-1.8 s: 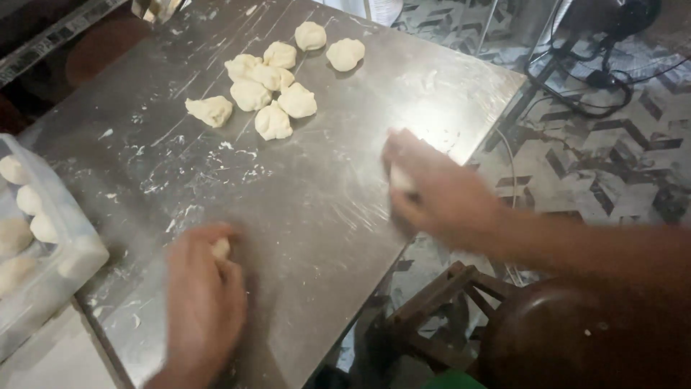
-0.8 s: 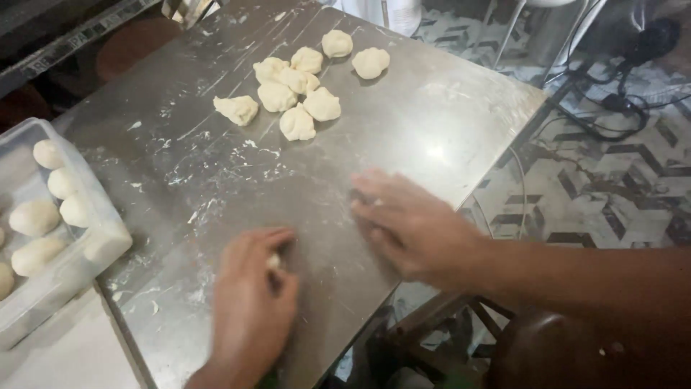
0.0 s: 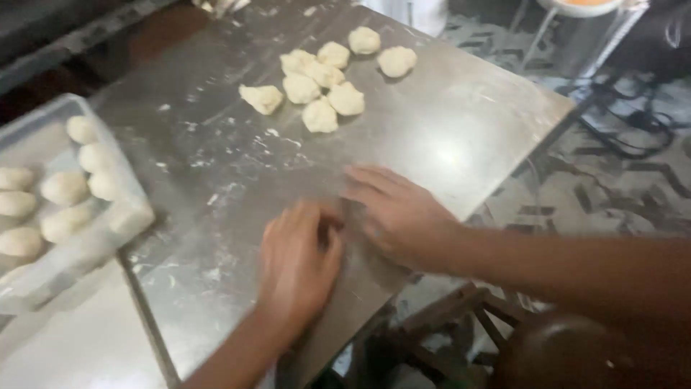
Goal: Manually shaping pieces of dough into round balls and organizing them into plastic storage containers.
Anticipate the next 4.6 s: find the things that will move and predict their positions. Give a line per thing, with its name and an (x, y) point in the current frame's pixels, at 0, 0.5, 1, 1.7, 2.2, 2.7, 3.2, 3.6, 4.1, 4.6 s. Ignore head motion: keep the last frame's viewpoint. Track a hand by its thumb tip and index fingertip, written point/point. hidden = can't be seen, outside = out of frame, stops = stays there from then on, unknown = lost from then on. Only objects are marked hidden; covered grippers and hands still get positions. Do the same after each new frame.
smooth dough ball: (249, 201) (242, 227) (264, 207) (254, 237) (377, 170) stops
smooth dough ball: (416, 160) (421, 183) (389, 164) (380, 163) (122, 92) (60, 110) outside stops
left hand: (334, 227)/(329, 213) (261, 227)/(253, 210) (293, 205)/(275, 193) (275, 266)/(254, 218) (267, 245)/(222, 199) (124, 218)/(115, 203) outside unknown
right hand: (371, 224)/(350, 193) (407, 195)/(402, 165) (369, 176)/(375, 147) (362, 179)/(381, 157) (114, 110)/(122, 65) (107, 127)/(111, 94) outside outside unknown

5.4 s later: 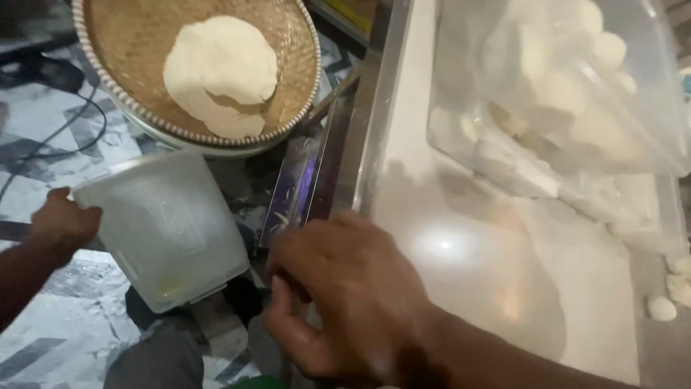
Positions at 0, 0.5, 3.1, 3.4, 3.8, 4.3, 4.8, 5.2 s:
smooth dough ball: (661, 309) (661, 309) (661, 309) (661, 309) (661, 309) (661, 309) (661, 309) outside
clear plastic container: (162, 230) (239, 280) outside outside outside outside outside outside
left hand: (108, 221)/(66, 206) (195, 233)/(178, 233) unknown
right hand: (280, 298)/(280, 289) (291, 202)/(289, 188) outside outside outside outside outside outside

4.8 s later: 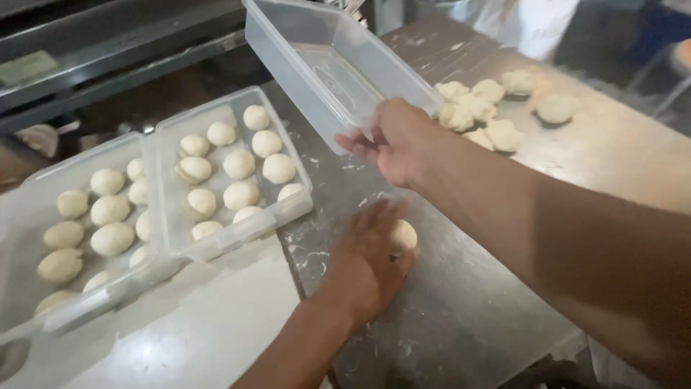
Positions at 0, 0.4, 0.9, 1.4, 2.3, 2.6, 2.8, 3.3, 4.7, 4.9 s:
smooth dough ball: (402, 236) (417, 250) (342, 151) (332, 120) (395, 124) stops
clear plastic container: (337, 73) (340, 84) (331, 108) stops
pale dough piece: (416, 113) (416, 113) (395, 126) (407, 151) (444, 173) (384, 190) (369, 207) (352, 265) hidden (369, 185)
pale dough piece: (503, 135) (503, 135) (503, 135) (503, 135) (503, 135) (492, 146) (497, 148) (501, 259) (491, 206) (540, 191)
left hand: (408, 250)/(393, 202) (437, 256)/(408, 234) (364, 154)/(340, 150) (346, 118)/(336, 111) (493, 153)/(482, 134) (430, 167)/(420, 199) (409, 189)/(397, 208) (429, 290)/(413, 243) (460, 188)/(447, 184) (415, 192)/(403, 176)
right hand: (371, 125)/(365, 114) (343, 117)/(338, 120) (408, 130)/(414, 114) (427, 128)/(423, 131) (524, 114)/(475, 145) (504, 152)/(498, 121) (511, 154)/(493, 142) (512, 256)/(513, 263) (489, 209)/(497, 174) (542, 204)/(548, 167)

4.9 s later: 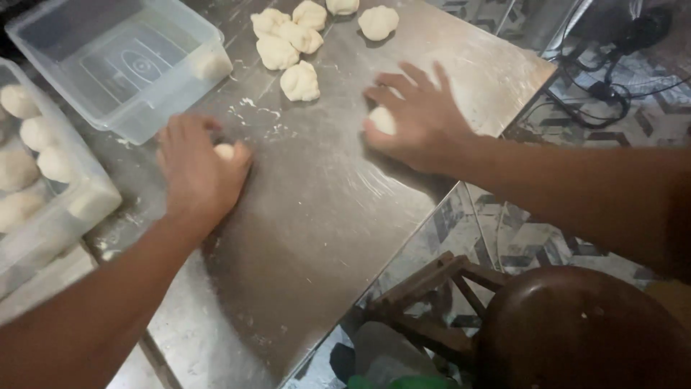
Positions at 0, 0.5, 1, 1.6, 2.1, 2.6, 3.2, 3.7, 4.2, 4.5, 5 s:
pale dough piece: (223, 152) (250, 192) (226, 177) (243, 147) hidden hidden (208, 216) (104, 119) (119, 125) (128, 128) (128, 128)
pale dough piece: (381, 121) (416, 125) (452, 129) (404, 109) hidden hidden (349, 110) (118, 35) (108, 17) (129, 13) (129, 13)
pale dough piece: (299, 82) (299, 82) (299, 82) (299, 82) (299, 82) (299, 82) (299, 82) (299, 82) (299, 82) (299, 82) (290, 122)
left hand: (243, 151)/(223, 134) (318, 174)/(320, 167) (231, 180)/(221, 160) (267, 140)/(245, 135) (304, 159)/(299, 149) (276, 219)/(280, 207) (224, 229)/(217, 193) (122, 125)/(114, 117) (100, 98)/(96, 93) (257, 100)/(239, 73) (278, 91)/(279, 110)
right hand: (373, 135)/(376, 93) (332, 181)/(336, 146) (429, 143)/(441, 112) (391, 116)/(404, 89) (325, 162)/(329, 134) (365, 196)/(358, 179) (326, 130)/(344, 103) (130, 58)/(124, 21) (127, 19)/(145, 29) (286, 25)/(292, 10) (320, 74)/(298, 32)

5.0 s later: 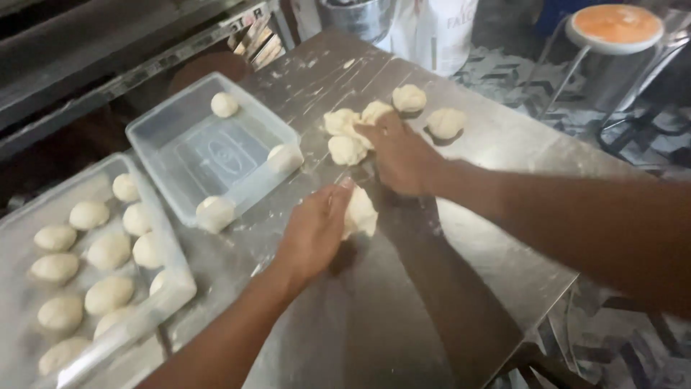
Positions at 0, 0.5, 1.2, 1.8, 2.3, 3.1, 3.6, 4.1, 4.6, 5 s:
pale dough piece: (357, 212) (248, 295) (298, 229) hidden hidden hidden (323, 291) (312, 188) (311, 216) (311, 242)
pale dough piece: (368, 132) (407, 161) (390, 224) (418, 276) (417, 206) (404, 210) (433, 269) (452, 183) (444, 193) (437, 202)
left hand: (351, 189)/(347, 200) (277, 294)/(255, 270) (370, 188)/(364, 180) (356, 275)/(353, 254) (341, 208)/(336, 192) (374, 206)/(371, 195) (337, 295)/(333, 256) (336, 189)/(327, 184) (375, 209)/(370, 196) (323, 252)/(309, 225)
right hand: (385, 161)/(367, 123) (425, 144)/(414, 158) (381, 227)/(393, 190) (401, 282)/(425, 226) (400, 214)/(420, 175) (392, 208)/(398, 173) (427, 277)/(423, 247) (443, 198)/(453, 174) (403, 209)/(405, 188) (414, 220)/(426, 195)

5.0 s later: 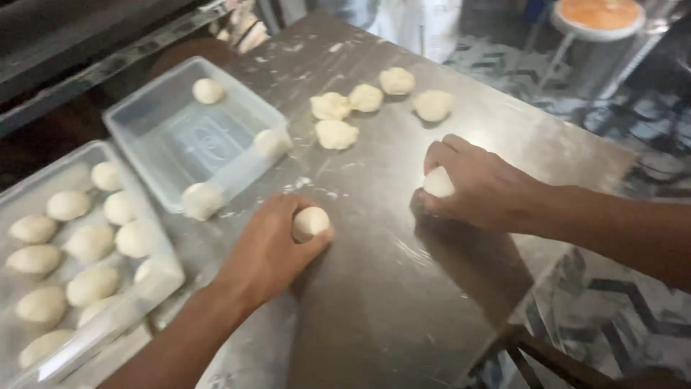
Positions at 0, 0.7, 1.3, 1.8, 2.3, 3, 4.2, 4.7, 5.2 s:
pale dough piece: (310, 224) (184, 173) stops
pale dough piece: (438, 182) (246, 126) (257, 124) stops
pale dough piece: (336, 134) (336, 134) (339, 131) (324, 198) (309, 262) (330, 205) hidden (331, 168) hidden
pale dough piece: (433, 105) (426, 107) (422, 108) (518, 168) (488, 220) (496, 174) hidden (458, 149) hidden
left hand: (324, 231)/(309, 204) (192, 188)/(181, 175) (326, 133)/(326, 118) (347, 131)/(337, 119) (331, 274)/(310, 236) (349, 200)/(333, 168) (372, 246)/(367, 211) (358, 165)/(353, 152) (391, 198)/(396, 181)
right hand: (418, 196)/(428, 171) (242, 146)/(230, 118) (423, 119)/(418, 106) (515, 146)/(499, 153) (474, 217)/(478, 221) (481, 164)/(486, 129) (448, 230)/(448, 188) (444, 157)/(456, 124) (416, 213)/(418, 174)

